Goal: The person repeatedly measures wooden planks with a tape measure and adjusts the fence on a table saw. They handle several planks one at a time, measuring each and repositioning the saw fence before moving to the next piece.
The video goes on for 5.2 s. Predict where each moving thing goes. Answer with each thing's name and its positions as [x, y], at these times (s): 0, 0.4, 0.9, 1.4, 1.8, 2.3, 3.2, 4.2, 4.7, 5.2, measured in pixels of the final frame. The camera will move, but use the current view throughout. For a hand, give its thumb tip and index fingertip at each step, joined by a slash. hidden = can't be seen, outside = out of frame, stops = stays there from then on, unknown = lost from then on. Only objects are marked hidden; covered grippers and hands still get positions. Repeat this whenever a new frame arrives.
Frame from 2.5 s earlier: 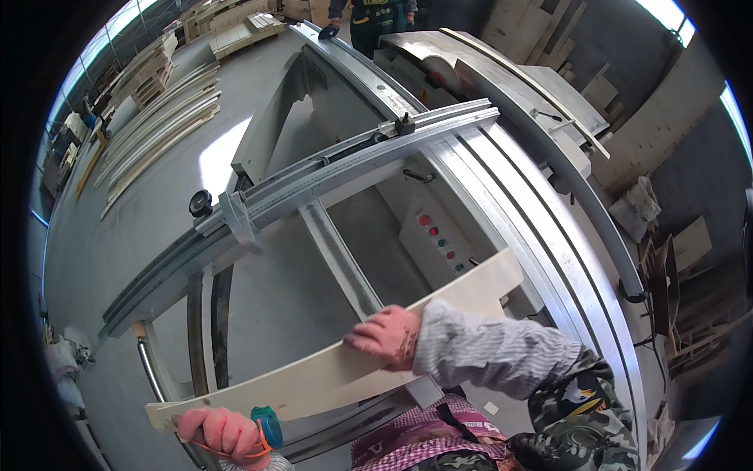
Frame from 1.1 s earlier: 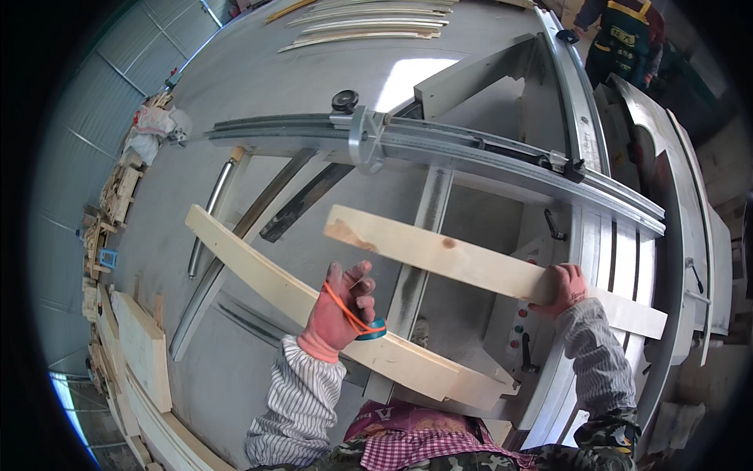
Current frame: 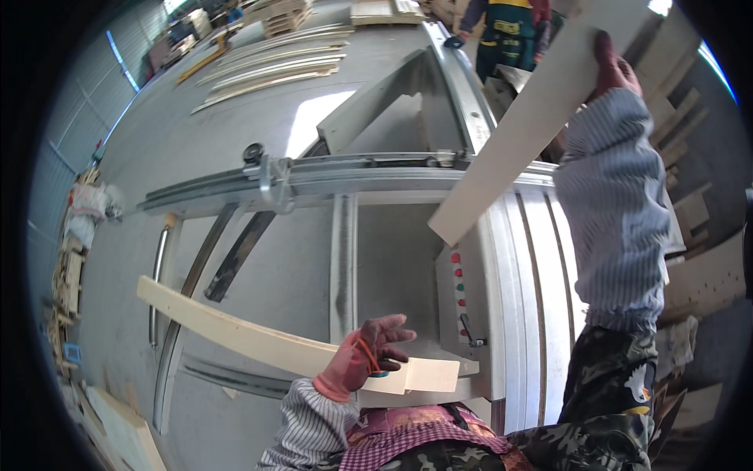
light wooden plank with a knot: [547, 100] [469, 209] [435, 241] [424, 228] [420, 228] [423, 230] [441, 230] [445, 227] [429, 228] [421, 224]
teal tape measure with orange strap: [379, 370] [350, 328] [329, 319] [340, 308] [340, 307] [338, 309] [286, 288] [304, 291] [304, 295] [299, 272]
left hand: [369, 321]/[399, 321] [293, 267]/[321, 274] [294, 254]/[300, 261] [314, 231]/[319, 242] [315, 233]/[319, 243] [311, 236]/[316, 246] [278, 235]/[281, 241] [274, 246]/[277, 245] [281, 250]/[281, 249] [287, 236]/[286, 233]
right hand: [594, 30]/[592, 47] [525, 190]/[521, 192] [476, 237]/[470, 235] [492, 227]/[486, 244] [495, 228]/[497, 246] [494, 228]/[496, 247] [473, 231]/[463, 249] [472, 227]/[458, 235] [480, 234]/[486, 245] [482, 239]/[487, 221]

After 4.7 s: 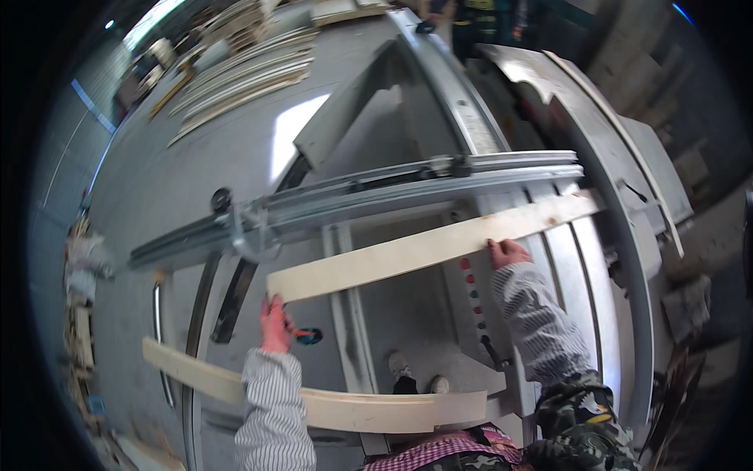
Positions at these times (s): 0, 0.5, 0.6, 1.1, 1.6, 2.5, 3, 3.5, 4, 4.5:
light wooden plank with a knot: [433, 245] [424, 243] [424, 244] [427, 242] [428, 227] [452, 232] [452, 228] [448, 227] [433, 228] [429, 229]
teal tape measure with orange strap: [309, 337] [299, 316] [303, 324] [248, 270] [252, 296] [315, 313] [333, 292] [352, 272] [362, 268] [366, 275]
metal flip stop with black knob: [248, 230] [248, 230] [248, 230] [240, 208] [235, 233] [217, 252] stops
left hand: [275, 295]/[276, 292] [278, 280]/[277, 275] [280, 282]/[274, 277] [230, 216]/[229, 228] [233, 262]/[206, 243] [319, 229]/[309, 202] [309, 226]/[303, 201] [319, 228]/[315, 208] [328, 223]/[322, 204] [336, 223]/[327, 206]
right hand: [490, 241]/[497, 251] [493, 246]/[495, 225] [493, 245]/[497, 227] [493, 243]/[496, 224] [482, 234]/[488, 225] [471, 251]/[472, 190] [469, 245]/[469, 184] [473, 242]/[472, 183] [480, 232]/[480, 175] [484, 234]/[483, 176]

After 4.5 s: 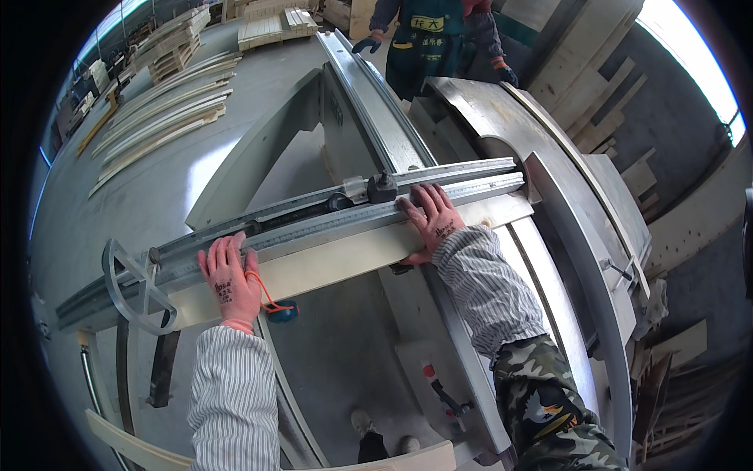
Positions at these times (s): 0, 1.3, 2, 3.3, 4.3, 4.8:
light wooden plank with a knot: [347, 257] [349, 262] [352, 253] [334, 254] [322, 251] [365, 251]
teal tape measure with orange strap: [282, 311] [300, 305] [298, 316] [285, 318] [280, 324] [278, 326]
sliding saw table with crosscut fence: [253, 235] [236, 237] [232, 234] [232, 234] [232, 234] [255, 234]
left hand: [248, 253]/[239, 235] [276, 278]/[282, 255] [262, 279]/[283, 286] [251, 279]/[256, 297] [252, 280]/[270, 295] [228, 284]/[231, 298]
right hand: [409, 260]/[402, 197] [397, 262]/[381, 245] [411, 266]/[400, 239] [415, 258]/[407, 226] [419, 248]/[413, 191] [393, 263]/[393, 202]

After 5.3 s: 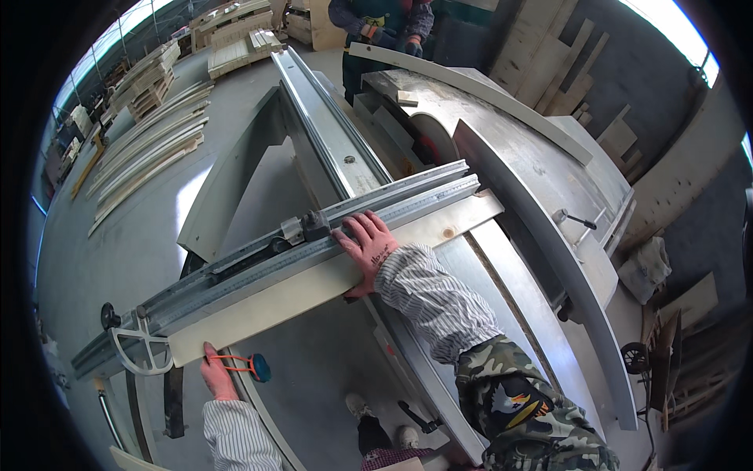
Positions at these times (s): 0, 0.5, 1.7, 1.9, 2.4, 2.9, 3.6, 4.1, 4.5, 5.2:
light wooden plank with a knot: [329, 280] [323, 270] [324, 281] [327, 287] [384, 373] [372, 388] stops
teal tape measure with orange strap: [260, 367] [261, 360] [263, 360] [259, 357] [294, 459] outside [411, 447] [435, 454] [426, 448] [420, 422]
left hand: [202, 342]/[211, 345] [204, 338]/[213, 340] [206, 345]/[212, 347] [198, 346]/[205, 345] [240, 422]/[258, 422] outside [392, 465]/[376, 433] [418, 463]/[405, 450] [422, 467]/[404, 447] [266, 418]/[272, 429]
right hand: [351, 293]/[336, 228] [350, 283]/[337, 220] [352, 286]/[338, 268] [355, 294]/[346, 285] [453, 390]/[436, 385] [411, 440]/[371, 437] outside/[375, 387] [419, 446]/[381, 436] [404, 424]/[389, 421] [418, 443]/[409, 407]

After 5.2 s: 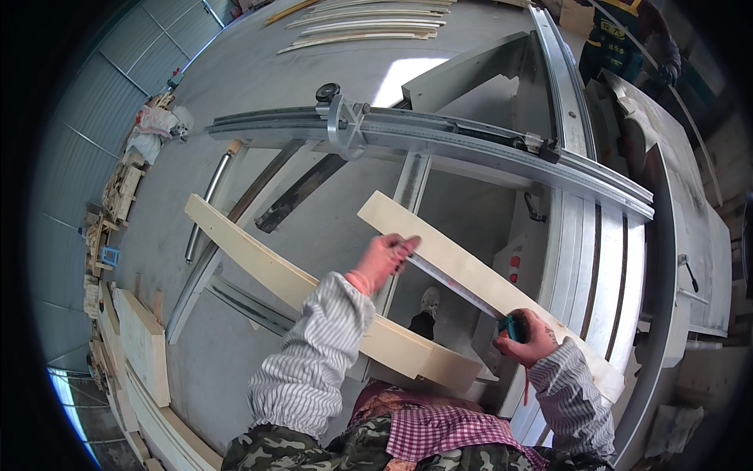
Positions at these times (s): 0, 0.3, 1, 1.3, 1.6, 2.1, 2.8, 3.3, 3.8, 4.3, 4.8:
teal tape measure with orange strap: [514, 329] [523, 325] [486, 286] [499, 295] [558, 341] [610, 384] [605, 382] stops
left hand: [416, 240]/[406, 254] [359, 195]/[355, 209] [448, 310]/[471, 264] [447, 286]/[478, 252] [416, 268]/[449, 230] [359, 242]/[389, 208] [342, 226]/[373, 200] [340, 223]/[367, 197] [381, 258]/[412, 213] [415, 280]/[439, 243] [417, 281]/[439, 241]
right hand: [496, 345]/[509, 317] [514, 331]/[518, 313] [475, 293]/[483, 288] [483, 304]/[488, 293] [539, 352]/[542, 335] [591, 391]/[599, 372] [589, 388]/[597, 369] stops

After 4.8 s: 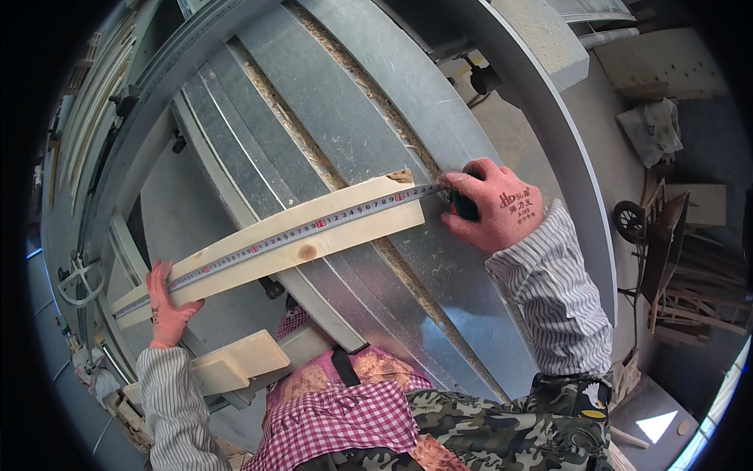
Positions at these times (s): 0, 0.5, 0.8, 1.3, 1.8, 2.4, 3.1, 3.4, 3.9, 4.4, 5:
teal tape measure with orange strap: [464, 203] [463, 201] [464, 199] [333, 325] [465, 291] [399, 335] stops
metal flip stop with black knob: [79, 281] [79, 281] [79, 281] [79, 281] [79, 281] [79, 281] [91, 261] [92, 261] [94, 258] [89, 263] [85, 268]
left hand: [196, 302]/[168, 263] [195, 301]/[170, 261] [172, 298]/[157, 279] [237, 345]/[216, 341] [132, 348]/[116, 342] [74, 289]/[61, 278] [72, 252]/[73, 251] [70, 247]/[71, 248] [77, 254]/[72, 249] [76, 266]/[68, 256] [74, 277]/[63, 258]
right hand: [452, 216]/[447, 181] [452, 215]/[448, 179] [455, 214]/[450, 177] [348, 332]/[329, 266] [457, 291]/[472, 251] [144, 269]/[134, 246] [139, 264]/[129, 239] stops

